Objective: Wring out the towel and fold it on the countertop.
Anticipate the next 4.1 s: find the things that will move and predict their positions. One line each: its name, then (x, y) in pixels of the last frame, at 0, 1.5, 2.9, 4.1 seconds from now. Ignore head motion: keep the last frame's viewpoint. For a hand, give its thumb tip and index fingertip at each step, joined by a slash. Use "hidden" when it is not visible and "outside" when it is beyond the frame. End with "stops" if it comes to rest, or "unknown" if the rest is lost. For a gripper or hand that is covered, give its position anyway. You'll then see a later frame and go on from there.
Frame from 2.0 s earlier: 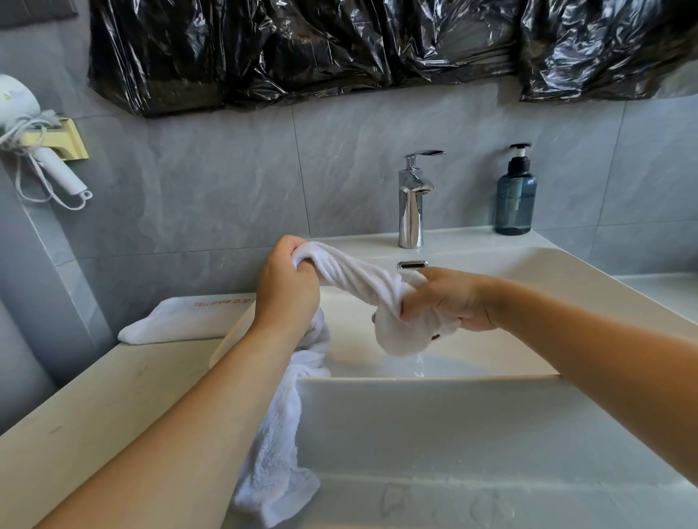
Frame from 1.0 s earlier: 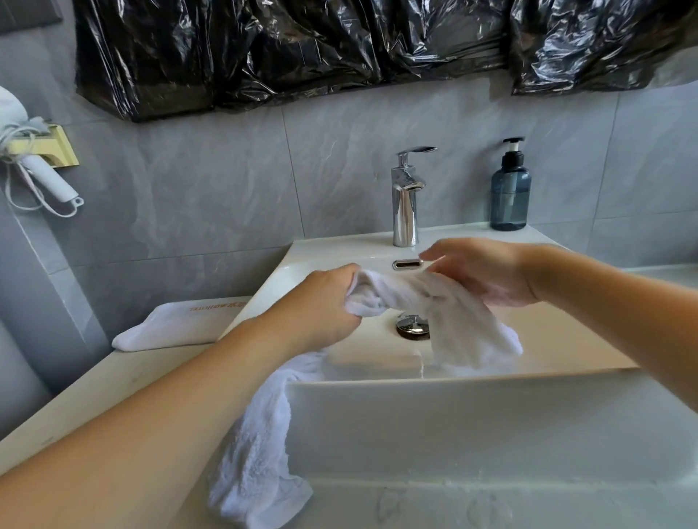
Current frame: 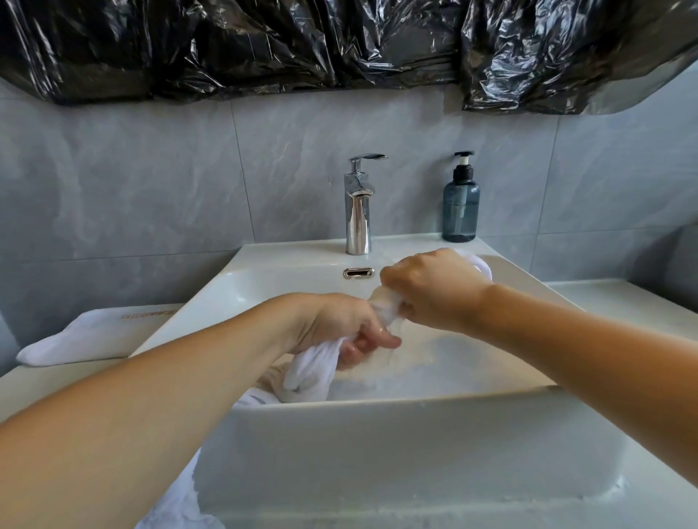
white hotel towel with orange lettering: (322, 360) (391, 289) (418, 332) (393, 312)
left hand: (393, 346)/(367, 338) (333, 288)/(348, 269) (410, 379)/(395, 360) (362, 323)/(362, 322)
right hand: (399, 300)/(397, 289) (408, 328)/(395, 315) (424, 325)/(419, 303) (451, 312)/(456, 316)

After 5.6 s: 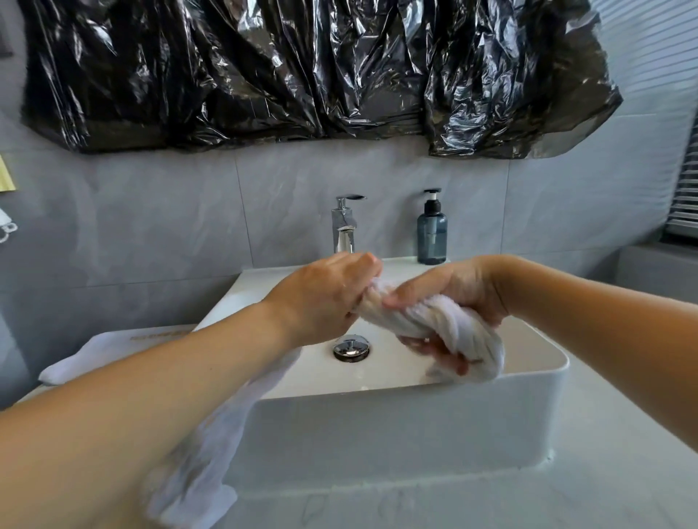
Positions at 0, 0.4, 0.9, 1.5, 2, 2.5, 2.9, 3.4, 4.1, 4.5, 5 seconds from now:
white hotel towel with orange lettering: (376, 305) (375, 311) (342, 264) (403, 262) (429, 270) (386, 327) (409, 292) (337, 277) (402, 267) (386, 296) (328, 274)
left hand: (357, 292)/(373, 275) (344, 299)/(345, 295) (326, 264)/(313, 258) (270, 237)/(300, 139) (303, 231)/(299, 191) (307, 92)/(328, 96) (256, 198)/(271, 186) (330, 318)/(327, 311) (317, 194)/(331, 186) (284, 223)/(288, 216) (325, 321)/(319, 314)
right hand: (381, 315)/(409, 348) (424, 349)/(439, 344) (365, 316)/(356, 297) (339, 260)/(351, 253) (340, 263)/(359, 249) (327, 189)/(253, 250) (314, 278)/(335, 254) (343, 273)/(335, 259) (352, 264)/(344, 267) (332, 288)/(337, 263) (345, 272)/(334, 252)

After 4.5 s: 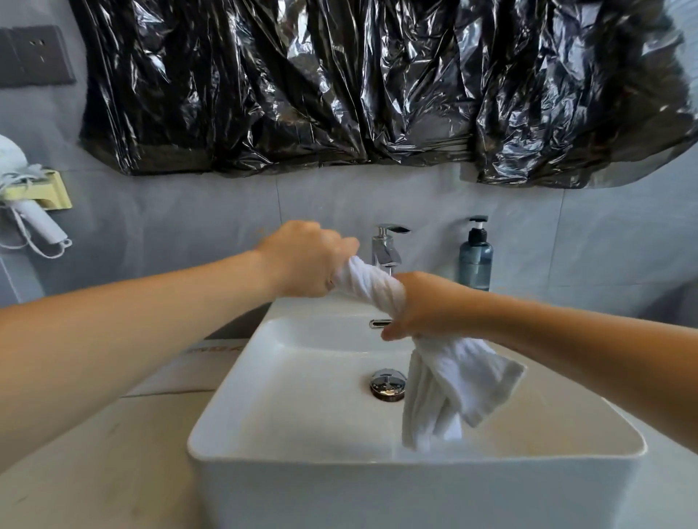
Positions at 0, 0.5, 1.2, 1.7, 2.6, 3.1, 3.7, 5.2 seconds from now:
white hotel towel with orange lettering: (436, 349) (373, 317) (387, 303) (399, 304) (390, 333) (405, 330) (377, 330) (139, 384)
left hand: (331, 264)/(335, 256) (371, 371)/(365, 363) (358, 311)/(367, 287) (359, 298)/(375, 281) (327, 296)/(353, 300) (341, 266)/(367, 267) (355, 350)/(351, 346) (91, 365)/(98, 331)
right hand: (379, 337)/(384, 307) (389, 312)/(379, 292) (384, 323)/(395, 283) (392, 331)/(390, 308) (411, 383)/(420, 357) (427, 333)/(389, 347) (411, 347)/(408, 314) (159, 292)/(146, 307)

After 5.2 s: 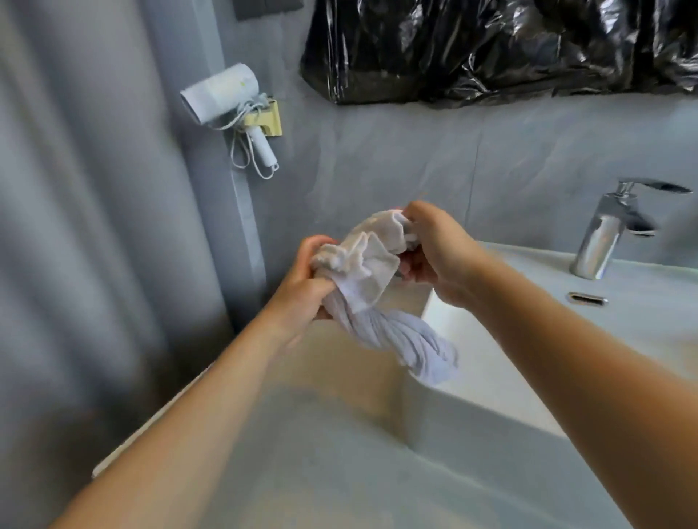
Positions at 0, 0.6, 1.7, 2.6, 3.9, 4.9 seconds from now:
white hotel towel with orange lettering: (376, 305) (262, 171) (267, 273) (320, 343) (291, 327) (304, 343)
left hand: (342, 280)/(344, 251) (253, 164)/(272, 173) (254, 191)/(257, 193) (296, 341)/(294, 347) (281, 292)/(277, 300) (299, 351)/(295, 354)
right hand: (400, 225)/(391, 238) (312, 90)/(311, 126) (376, 248)/(365, 242) (337, 328)/(339, 327) (380, 312)/(376, 312) (324, 362)/(327, 352)

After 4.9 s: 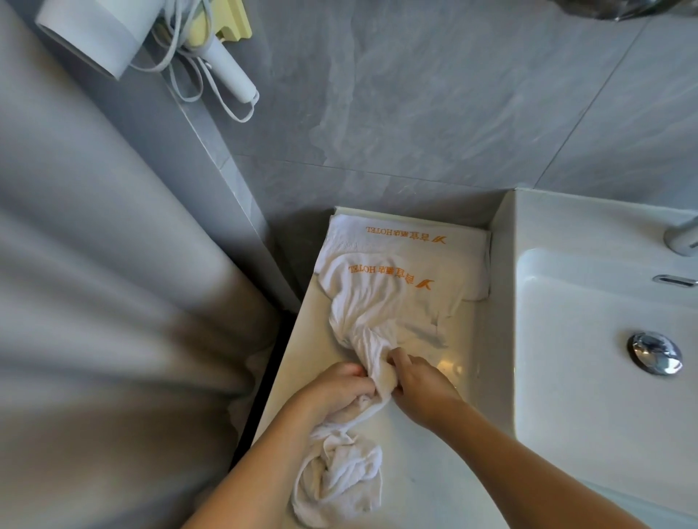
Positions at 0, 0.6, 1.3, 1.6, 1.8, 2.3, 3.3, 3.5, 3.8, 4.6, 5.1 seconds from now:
white hotel towel with orange lettering: (371, 365) (360, 378) (358, 380) (360, 388) (361, 394) (359, 410) (356, 413) (356, 407) (355, 436) (383, 417) (383, 367)
left hand: (377, 390)/(373, 393) (288, 352)/(279, 356) (343, 427)/(346, 418) (345, 433)/(346, 429) (321, 432)/(338, 430) (242, 410)/(240, 406) (311, 515)/(297, 497) outside/(331, 512) outside (313, 355)/(303, 374) (330, 268)/(319, 273)
right hand: (395, 379)/(391, 359) (454, 389)/(443, 380) (363, 428)/(367, 411) (370, 437)/(372, 432) (395, 454)/(395, 461) (456, 453)/(442, 425) (434, 475)/(417, 478) (413, 483)/(394, 467) (417, 518)/(423, 509) (503, 335)/(489, 346) (460, 282)/(460, 271)

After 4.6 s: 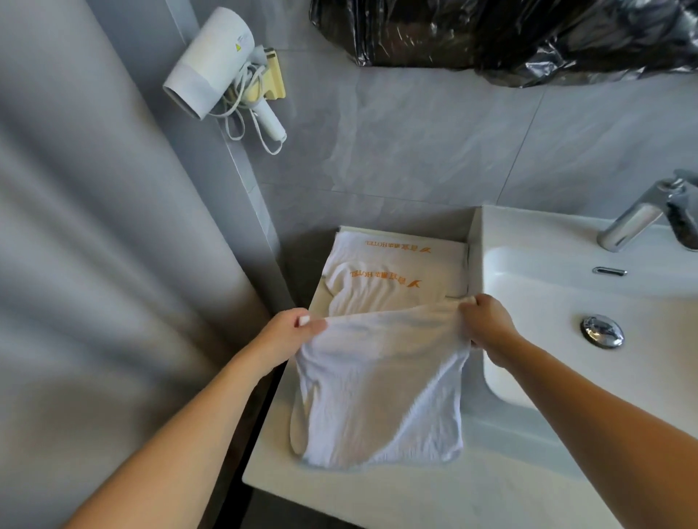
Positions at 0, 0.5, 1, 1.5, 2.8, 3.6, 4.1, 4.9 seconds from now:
white hotel towel with orange lettering: (380, 371) (381, 334) (379, 334) (373, 330) (389, 353) (370, 394) (371, 367) (377, 332)
left hand: (325, 320)/(316, 337) (336, 267)/(328, 270) (343, 270)/(341, 276) (275, 256)/(282, 262) (269, 341)/(256, 343) (298, 365)/(295, 366) (299, 319)/(303, 318) (342, 340)/(339, 315)
right hand: (472, 304)/(462, 315) (442, 277)/(443, 271) (441, 282)/(436, 284) (462, 244)/(458, 247) (482, 339)/(498, 336) (434, 350)/(428, 341) (438, 337)/(446, 343) (386, 342)/(400, 312)

